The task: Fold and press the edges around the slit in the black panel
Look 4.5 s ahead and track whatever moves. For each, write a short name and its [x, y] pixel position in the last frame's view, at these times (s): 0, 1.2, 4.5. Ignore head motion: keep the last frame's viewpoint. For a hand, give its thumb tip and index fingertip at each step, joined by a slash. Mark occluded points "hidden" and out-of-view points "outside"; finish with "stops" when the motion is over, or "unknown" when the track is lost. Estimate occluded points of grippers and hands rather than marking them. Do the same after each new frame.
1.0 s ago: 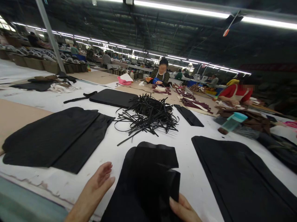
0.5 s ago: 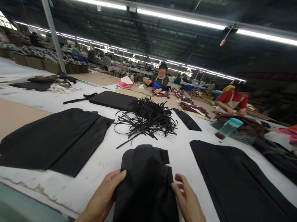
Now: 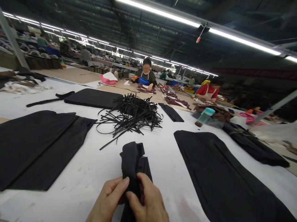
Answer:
black fabric panel with slit: [135, 179] [141, 179] [128, 204]
left hand: [132, 177]/[132, 186] [132, 184]/[135, 174] [91, 186]/[96, 177]
right hand: [132, 191]/[138, 174] [143, 180]/[137, 183] [163, 190]/[159, 187]

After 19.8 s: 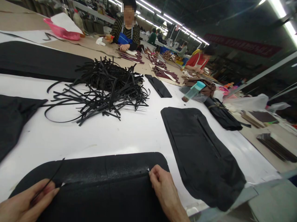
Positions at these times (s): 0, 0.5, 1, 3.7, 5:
black fabric panel with slit: [104, 194] [105, 195] [110, 198] hidden [104, 195]
thin black strip: hidden hidden hidden [79, 194] [112, 176]
right hand: [152, 172]/[153, 182] [152, 172]/[154, 180] [155, 171]/[155, 173] unknown

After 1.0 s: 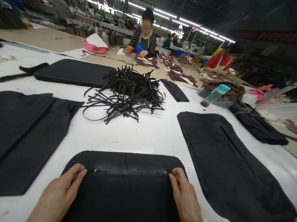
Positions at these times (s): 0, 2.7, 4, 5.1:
thin black strip: hidden [104, 181] [128, 175] [127, 170]
left hand: [84, 173]/[84, 173] [96, 181]/[90, 194] [96, 167]/[90, 173] [91, 164]/[89, 170]

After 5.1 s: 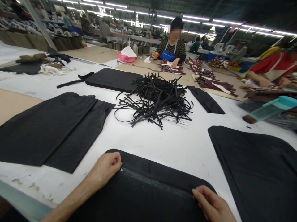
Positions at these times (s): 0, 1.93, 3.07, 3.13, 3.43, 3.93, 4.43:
thin black strip: [156, 181] [167, 183] [153, 182] stops
left hand: [119, 163]/[117, 168] [123, 180]/[137, 170] [153, 189]/[167, 179] [147, 187]/[160, 178] [128, 183]/[140, 173] [135, 187]/[145, 177] [107, 180]/[125, 170]
right hand: [192, 188]/[198, 203] [197, 191]/[202, 197] [193, 204]/[182, 186] [194, 205]/[183, 186] [187, 207]/[176, 186] [187, 207]/[173, 187] [201, 213]/[183, 189]

